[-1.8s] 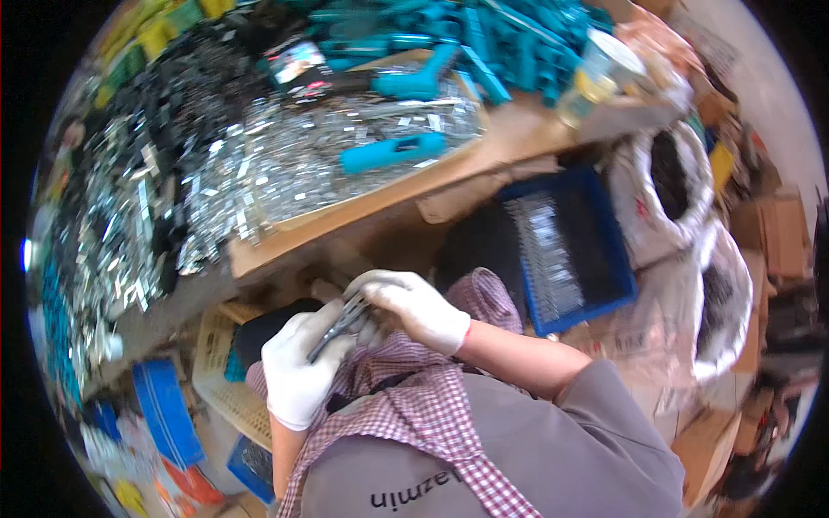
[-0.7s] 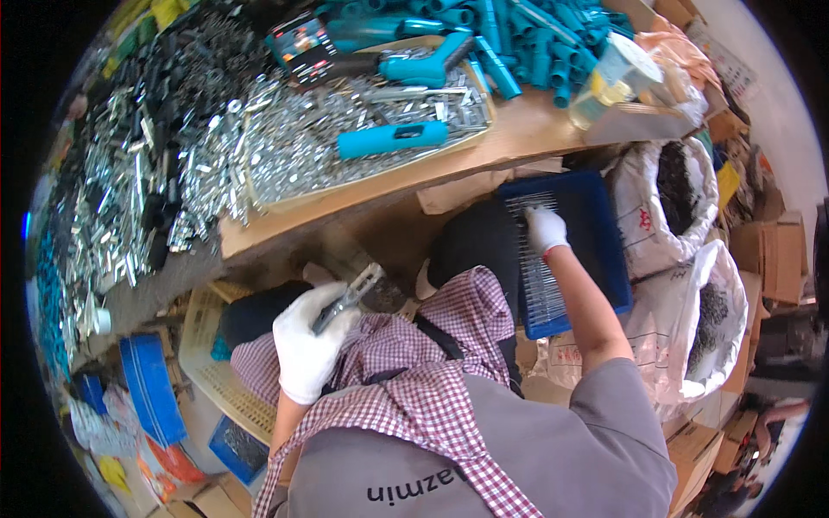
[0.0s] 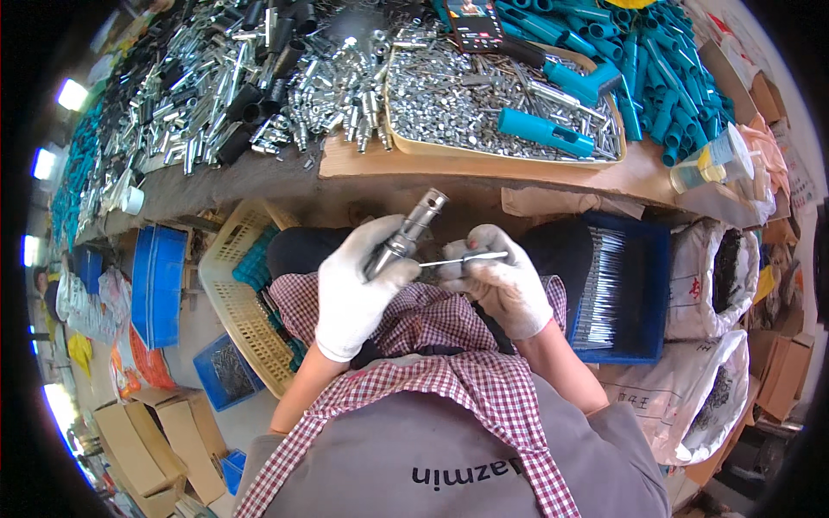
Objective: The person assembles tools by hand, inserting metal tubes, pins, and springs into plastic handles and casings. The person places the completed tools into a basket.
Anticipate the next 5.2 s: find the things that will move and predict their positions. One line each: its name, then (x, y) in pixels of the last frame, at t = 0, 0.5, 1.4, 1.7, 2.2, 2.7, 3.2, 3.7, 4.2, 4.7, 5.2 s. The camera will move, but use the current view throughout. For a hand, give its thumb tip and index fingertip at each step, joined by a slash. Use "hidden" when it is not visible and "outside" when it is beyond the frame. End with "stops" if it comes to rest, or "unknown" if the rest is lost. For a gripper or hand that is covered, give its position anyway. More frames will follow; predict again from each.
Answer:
slotted steel tube: (407, 234) (369, 234) (365, 255) (379, 285) (381, 282) (384, 291) (406, 289) (390, 273) (388, 260) (380, 304) hidden
long thin steel pin: (464, 260) (429, 271) (472, 225) (481, 253) (467, 250) (449, 265) hidden hidden hidden hidden hidden
teal slotted plastic sleeve: (545, 132) (545, 132) (545, 132) (545, 132) (545, 132) (545, 132) (545, 132) (541, 137) (513, 227) (443, 289) (427, 314)
left hand: (415, 270)/(393, 225) (366, 260)/(365, 228) (368, 279)/(354, 244) (380, 310)/(371, 275) (380, 306)/(376, 271) (389, 312)/(385, 282) (412, 308)/(402, 277) (384, 298)/(377, 270) (389, 286)/(379, 252) (411, 328)/(400, 272) (439, 345)/(438, 288)
right hand: (477, 264)/(468, 239) (438, 287)/(433, 267) (497, 235)/(494, 229) (503, 256)/(499, 244) (467, 260)/(469, 246) (440, 284)/(441, 256) (460, 245)/(410, 248) (572, 144)/(578, 129) (529, 256)/(530, 212) (451, 305)/(448, 265) (435, 315)/(421, 271)

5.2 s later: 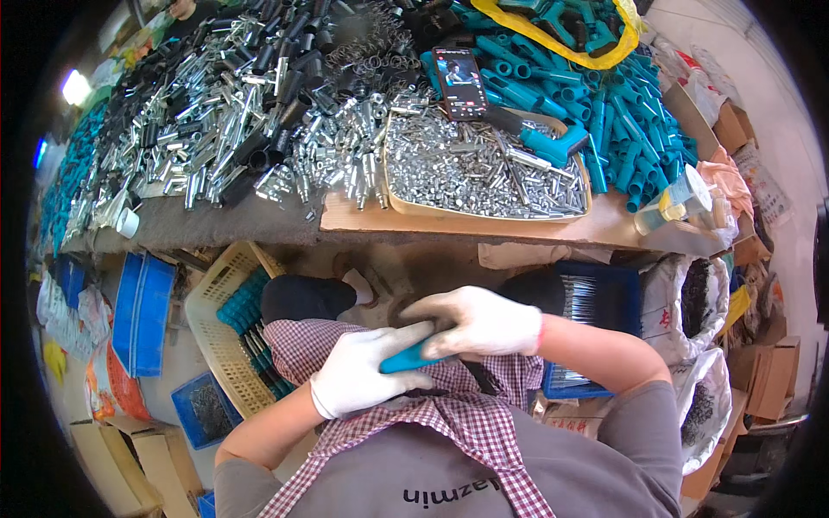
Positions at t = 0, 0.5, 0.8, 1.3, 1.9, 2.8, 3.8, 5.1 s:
teal slotted plastic sleeve: (417, 355) (435, 332) (442, 334) (428, 331) (418, 327) (417, 336) (387, 293) (411, 315)
left hand: (429, 382)/(427, 331) (431, 359)/(428, 317) (436, 362)/(433, 321) (423, 360)/(419, 316) (415, 355)/(409, 310) (420, 358)/(415, 320) (390, 325)/(377, 282) (385, 331)/(392, 261)
right hand: (426, 354)/(410, 316) (572, 190)/(573, 188) (546, 190)/(558, 188) (560, 199)/(564, 194) (575, 194)/(570, 186) (436, 336)/(440, 319) (460, 192)/(467, 187) (400, 290)/(402, 278)

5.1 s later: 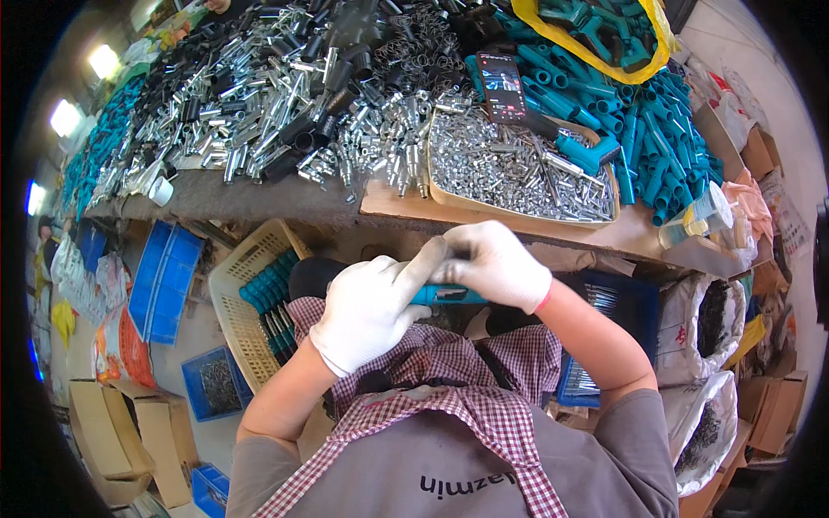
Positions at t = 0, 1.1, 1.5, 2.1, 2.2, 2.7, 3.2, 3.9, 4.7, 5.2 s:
slotted steel tube: hidden hidden (389, 318) (405, 328) (412, 332) (403, 335) (395, 327) hidden hidden (338, 360)
teal slotted plastic sleeve: (447, 295) (424, 271) (401, 244) (424, 248) (425, 248) (414, 256) (441, 248) (405, 321) (395, 326) (373, 356)
teal and black angled handle: (582, 153) (582, 153) (582, 153) (582, 153) (582, 153) (573, 140) (566, 187) (485, 324) (464, 337) (462, 343)
left hand: (417, 312)/(433, 244) (414, 304)/(405, 264) (395, 274)/(395, 244) (409, 277)/(424, 252) (404, 275)/(430, 251) (392, 275)/(416, 252) (421, 277)/(428, 240) (422, 338)/(430, 277) (413, 339)/(417, 317) (397, 346)/(409, 345)
right hand: (437, 273)/(440, 264) (500, 170)/(503, 168) (418, 252)/(432, 240) (410, 255)/(424, 233) (419, 253)/(428, 225) (545, 142)/(556, 124) (540, 205)/(523, 166) (456, 338)/(450, 300) (465, 353)/(458, 324) (478, 346)/(451, 350)

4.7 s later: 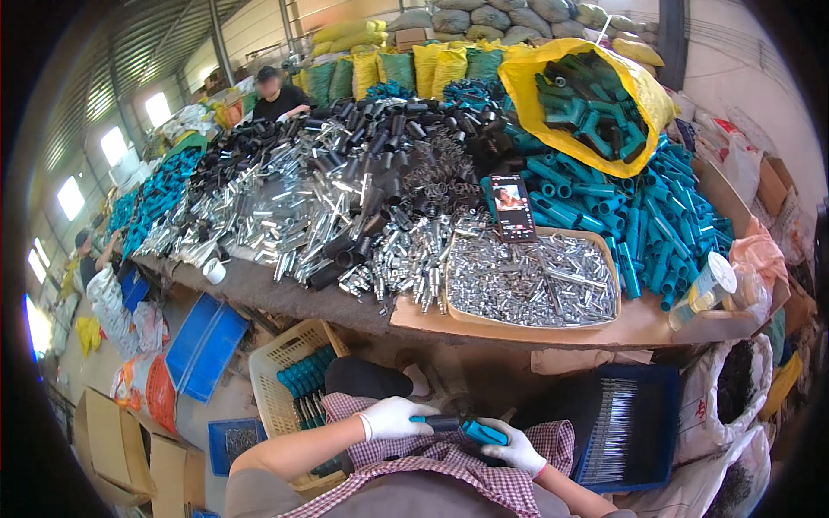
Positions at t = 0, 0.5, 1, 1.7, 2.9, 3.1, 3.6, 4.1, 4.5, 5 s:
slotted steel tube: hidden (362, 440) hidden hidden (398, 383) (431, 373) (423, 391) (438, 414) stops
teal slotted plastic sleeve: (418, 420) (393, 440) (392, 409) hidden (424, 407) (448, 403) (445, 405) (463, 417) stops
teal and black angled handle: (479, 431) (472, 434) (467, 387) (443, 420) (466, 457) (469, 454) (497, 428) (514, 423) (522, 423) (521, 421)
short steel nozzle tip: hidden hidden hidden hidden hidden hidden (390, 374) (410, 403) (400, 400) (401, 405)
left hand: (432, 432)/(439, 413) (415, 434)/(428, 436) (408, 431)/(410, 401) (401, 429)/(404, 412) (354, 295)/(362, 284) (351, 295)/(358, 286) (401, 383)/(400, 369) (413, 415)/(414, 399) (407, 412)/(409, 385) (403, 420)/(414, 405)
right hand: (481, 445)/(477, 421) (485, 437)/(459, 439) (533, 353)/(504, 330) (498, 370)/(476, 361) (425, 420)/(419, 411) (441, 408)/(429, 395) (436, 414)/(432, 382) (451, 423)/(443, 403) (444, 429)/(440, 413) (441, 430)/(438, 412)

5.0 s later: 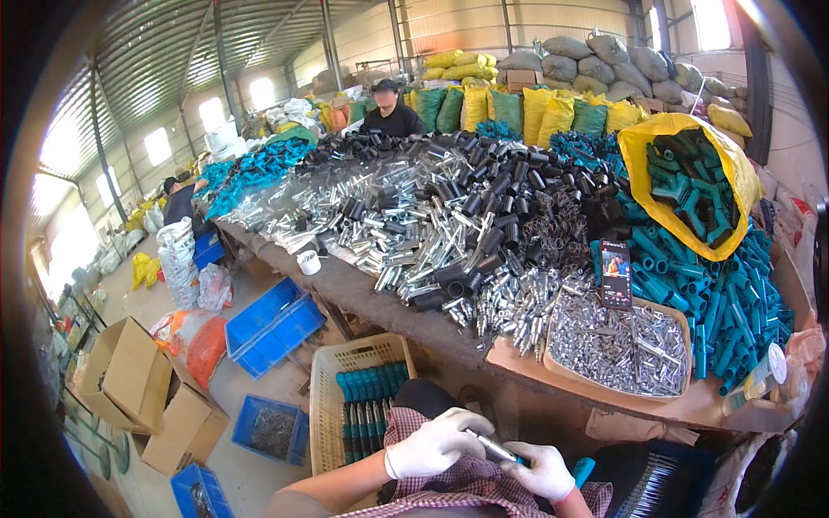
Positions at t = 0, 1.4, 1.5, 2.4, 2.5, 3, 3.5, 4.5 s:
teal and black angled handle: (579, 473) (502, 450) (509, 467) (506, 463) (514, 461) (489, 439) (448, 398) (386, 376)
short steel nozzle tip: (475, 436) hidden hidden hidden hidden hidden (490, 412) hidden
left hand: (473, 450)/(488, 439) (496, 459)/(503, 435) (503, 472)/(514, 448) (508, 469)/(507, 450) (514, 465)/(509, 447) (514, 461)/(509, 452) (435, 425)/(434, 398) (383, 383)/(378, 372)
right hand: (502, 468)/(503, 450) (535, 425)/(525, 422) (510, 447)/(505, 446) (506, 444)/(494, 445) (512, 449)/(501, 448) (517, 432)/(517, 428) (571, 428)/(559, 424) (560, 464)/(554, 464)

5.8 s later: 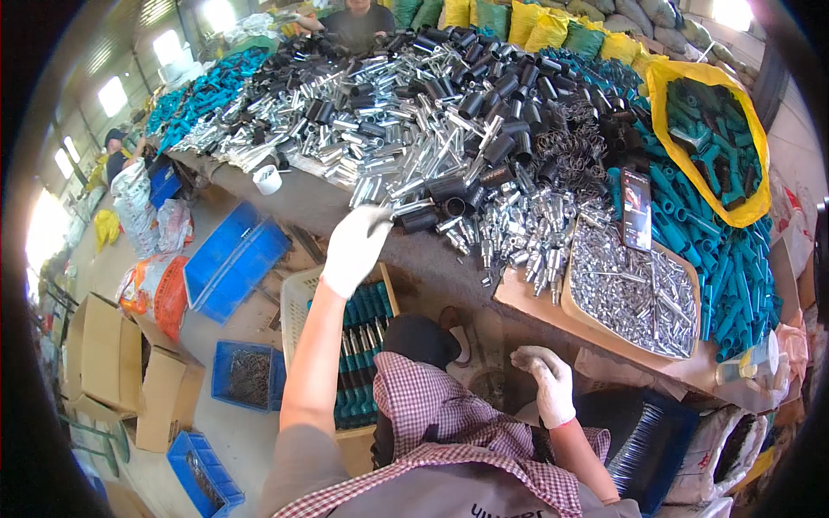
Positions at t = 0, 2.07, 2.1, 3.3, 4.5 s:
slotted steel tube: hidden (527, 388) (525, 387) (500, 339) (538, 400)
dark coil spring: hidden hidden hidden (548, 370) (562, 397)
left hand: (384, 226)/(385, 215) (537, 412)/(535, 380) (535, 411)/(531, 379) (481, 331)/(461, 286) (534, 412)/(541, 389)
right hand: (535, 362)/(522, 354) (575, 375)/(563, 379) (570, 372)/(558, 376) (566, 375)/(552, 366) (708, 313)/(709, 308)

